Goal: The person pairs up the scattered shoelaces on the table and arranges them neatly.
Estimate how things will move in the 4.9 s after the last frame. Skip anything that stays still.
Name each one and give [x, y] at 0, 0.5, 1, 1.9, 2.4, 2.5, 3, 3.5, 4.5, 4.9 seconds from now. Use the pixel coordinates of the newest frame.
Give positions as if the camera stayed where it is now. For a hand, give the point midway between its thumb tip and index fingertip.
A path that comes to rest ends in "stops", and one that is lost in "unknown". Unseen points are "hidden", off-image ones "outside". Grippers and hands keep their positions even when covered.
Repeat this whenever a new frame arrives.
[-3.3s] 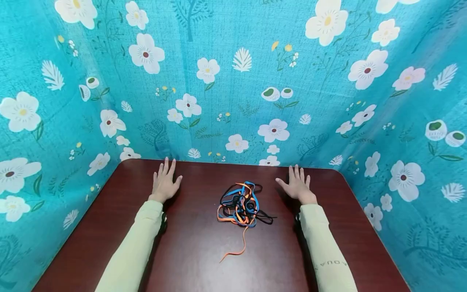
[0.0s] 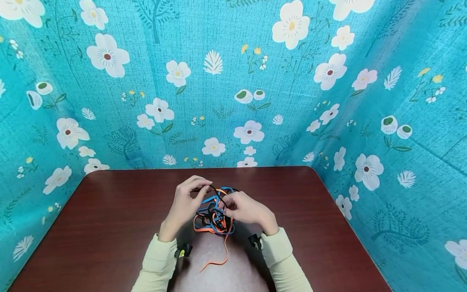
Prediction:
black shoelace: [218, 195] [216, 187] [213, 183] [204, 181] stops
left hand: [215, 186] [194, 179] [172, 176] [135, 173] [135, 170] [133, 170] [123, 173] [116, 175] [110, 180] [100, 177]
right hand: [227, 211] [243, 199] [257, 193] [270, 189] [278, 189] [280, 189] [285, 191] [294, 193] [305, 189] [309, 185]

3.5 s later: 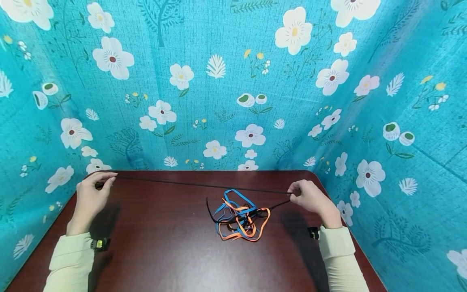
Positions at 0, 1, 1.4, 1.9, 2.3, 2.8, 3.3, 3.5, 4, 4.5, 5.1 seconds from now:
black shoelace: [206, 186] [208, 186] [206, 184] [200, 174] [194, 178] [193, 182] [195, 187] [198, 189] [199, 190] stops
left hand: [118, 175] [112, 181] [102, 177] [85, 168] [73, 166] [62, 171] [65, 180] [71, 185] [73, 193] [81, 190] [82, 182]
right hand: [295, 197] [306, 194] [310, 189] [308, 177] [309, 186] [322, 190] [323, 186] [322, 186] [319, 190] [321, 192] [321, 186]

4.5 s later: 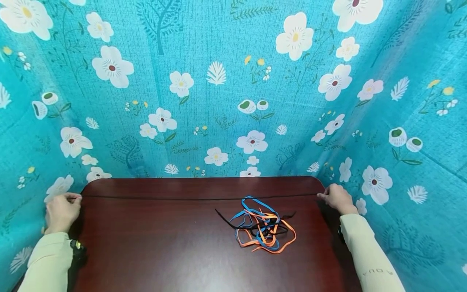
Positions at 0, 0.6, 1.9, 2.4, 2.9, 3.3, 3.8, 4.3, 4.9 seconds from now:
black shoelace: [256, 227] [256, 227] [256, 227] [256, 227] [256, 227] [256, 227] [227, 236] [213, 237] [202, 219]
left hand: [81, 198] [81, 191] [93, 198] [96, 198] [154, 190] [209, 216] [228, 230] [214, 237] [192, 210]
right hand: [326, 198] [325, 192] [325, 194] [314, 190] [280, 190] [248, 220] [235, 237] [223, 236] [223, 228]

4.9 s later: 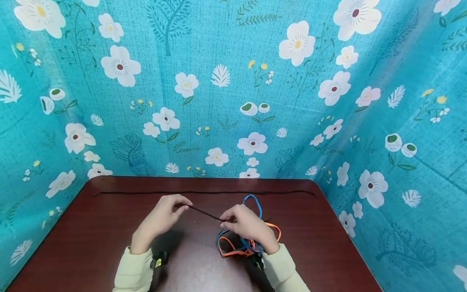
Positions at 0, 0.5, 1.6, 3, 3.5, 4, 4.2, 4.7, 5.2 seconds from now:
black shoelace: [207, 214] [207, 206] [200, 197] [194, 195] [188, 200] [180, 193] [177, 195] [176, 192] [177, 189]
left hand: [194, 208] [174, 192] [134, 182] [95, 184] [71, 185] [49, 172] [41, 172] [27, 171] [30, 178]
right hand: [223, 226] [241, 221] [265, 213] [290, 205] [292, 207] [294, 214] [297, 216] [310, 212] [321, 199]

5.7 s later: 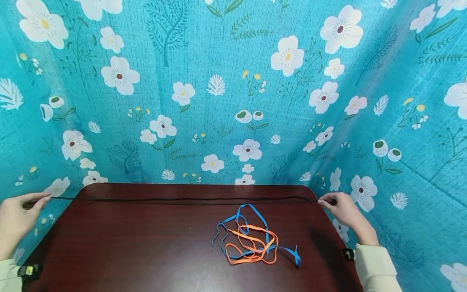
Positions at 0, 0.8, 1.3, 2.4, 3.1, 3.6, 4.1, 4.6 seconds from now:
black shoelace: [186, 203] [193, 207] [195, 202] [200, 206] [202, 200] stops
left hand: [47, 198] [65, 205] [76, 203] [90, 209] [88, 203] [92, 206] [93, 202] [91, 199]

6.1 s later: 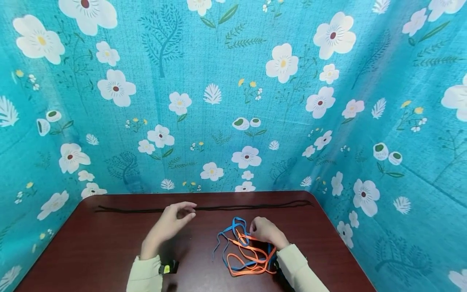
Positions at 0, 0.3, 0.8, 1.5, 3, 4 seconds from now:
blue shoelace: [246, 232] [239, 228] [229, 224] [229, 215] [221, 202] [214, 201]
left hand: [200, 211] [212, 219] [233, 223] [217, 215] [171, 200] [140, 196]
right hand: [257, 236] [248, 230] [231, 223] [247, 216] [276, 201] [282, 204]

